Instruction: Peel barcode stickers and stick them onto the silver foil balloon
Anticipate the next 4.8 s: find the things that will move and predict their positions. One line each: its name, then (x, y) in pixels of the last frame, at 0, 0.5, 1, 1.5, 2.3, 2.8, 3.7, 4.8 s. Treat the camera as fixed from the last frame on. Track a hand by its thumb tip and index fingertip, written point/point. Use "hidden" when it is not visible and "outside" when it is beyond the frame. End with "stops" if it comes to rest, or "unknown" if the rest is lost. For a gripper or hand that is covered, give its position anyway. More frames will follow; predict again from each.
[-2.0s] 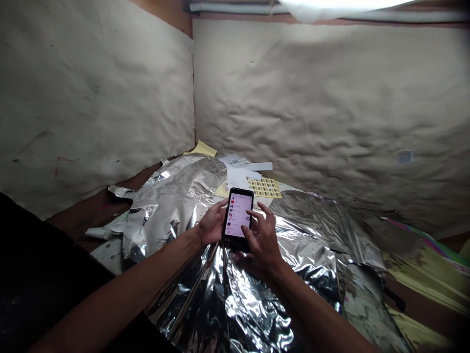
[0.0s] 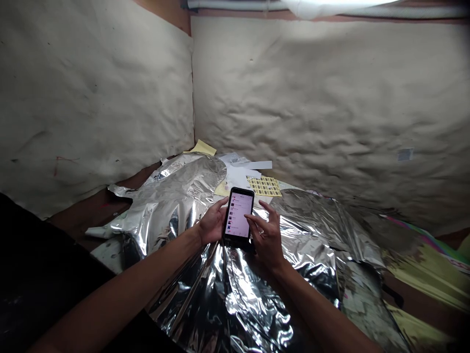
black smartphone: (239, 216) (239, 216) (238, 216) (239, 216) (239, 215) (239, 216) (240, 216) (234, 201)
left hand: (230, 198)/(248, 207) (229, 199)/(248, 207) (229, 199)/(248, 207) (229, 199)/(248, 208) (237, 210)/(246, 210) (236, 218)/(245, 209) (235, 208)/(247, 210) (225, 199)/(242, 195)
right hand: (251, 219)/(246, 215) (248, 224)/(242, 220) (248, 225)/(241, 222) (248, 227)/(241, 225) (263, 218)/(267, 202) (263, 218)/(271, 201) (262, 219)/(269, 202) (248, 222)/(250, 203)

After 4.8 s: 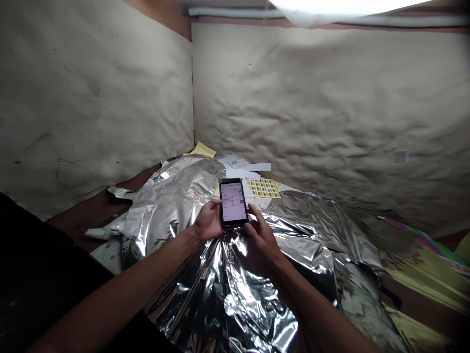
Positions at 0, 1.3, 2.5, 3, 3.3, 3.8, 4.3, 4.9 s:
black smartphone: (233, 202) (185, 201) hidden hidden (89, 230) stops
silver foil balloon: (291, 267) (291, 267) (291, 267) (291, 267) (279, 287) (281, 291) (280, 297) (299, 296)
left hand: (224, 200)/(241, 197) (161, 174)/(190, 188) unknown
right hand: (247, 224)/(249, 204) (243, 227)/(243, 211) (314, 199)/(303, 186) (318, 309)/(307, 289) (315, 304)/(310, 271) (316, 232)/(311, 218) (298, 231)/(295, 229) outside/(294, 314)

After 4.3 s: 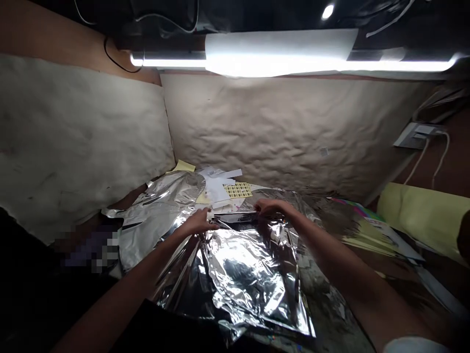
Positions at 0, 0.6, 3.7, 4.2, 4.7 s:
silver foil balloon: (251, 270) (253, 255) (219, 244) (219, 244) (246, 274)
left hand: (219, 228)/(213, 212) (221, 256)/(223, 266) (59, 277)/(54, 265) (51, 256)/(60, 243) (186, 324)/(197, 278)
right hand: (261, 218)/(259, 217) (250, 318)/(247, 266) unknown

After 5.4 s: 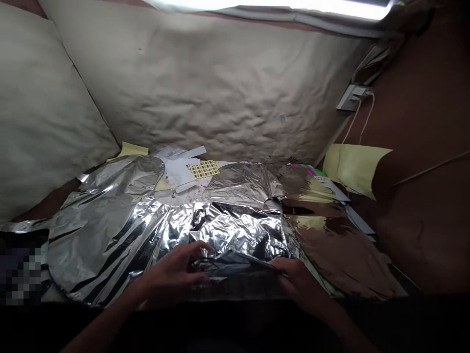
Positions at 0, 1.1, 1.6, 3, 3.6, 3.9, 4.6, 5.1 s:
silver foil balloon: (239, 243) (238, 230) (244, 231) (238, 229) (238, 235) (237, 245) (234, 241) (236, 267)
left hand: (207, 274)/(211, 257) (204, 240)/(202, 214) (221, 243)/(223, 222) unknown
right hand: (274, 272)/(265, 277) (270, 242)/(266, 227) (273, 240)/(270, 223) (276, 252)/(269, 226) (279, 258)/(273, 254) (276, 269)/(273, 242) (262, 257)/(259, 248) (278, 313)/(264, 275)

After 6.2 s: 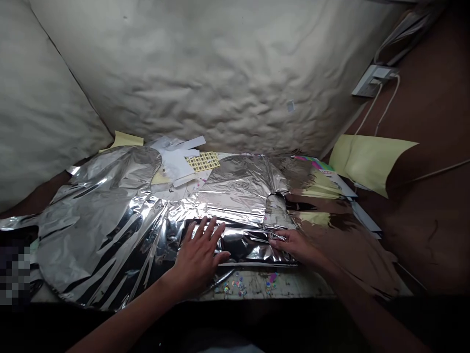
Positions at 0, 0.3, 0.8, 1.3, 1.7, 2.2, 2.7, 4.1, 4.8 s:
silver foil balloon: (239, 243) (241, 243) (235, 244) (235, 264) (223, 279) (222, 279) (221, 274) (238, 246) (241, 248)
right hand: (270, 241)/(276, 253) (267, 252)/(263, 228) (247, 272)/(244, 241) (254, 313)/(247, 270) (262, 347)/(242, 289) (259, 300)/(228, 282) (240, 298)/(221, 282) (253, 290)/(247, 257) (246, 301)/(235, 264)

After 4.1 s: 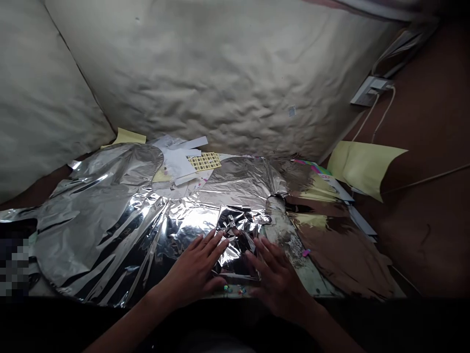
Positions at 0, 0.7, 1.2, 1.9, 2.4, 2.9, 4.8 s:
silver foil balloon: (239, 243) (242, 246) (241, 248) (245, 263) (245, 242) (243, 236) (250, 233)
left hand: (227, 281)/(232, 243) (221, 267)/(211, 233) (223, 271)/(217, 235) (226, 284)/(237, 262) (230, 246)/(230, 241) (227, 243)/(223, 220) (244, 245)/(251, 226)
right hand: (254, 287)/(249, 254) (246, 298)/(236, 261) (261, 294)/(237, 258) (277, 343)/(256, 262) (259, 242)/(256, 240) (254, 237)/(267, 214) (337, 180)/(343, 179)

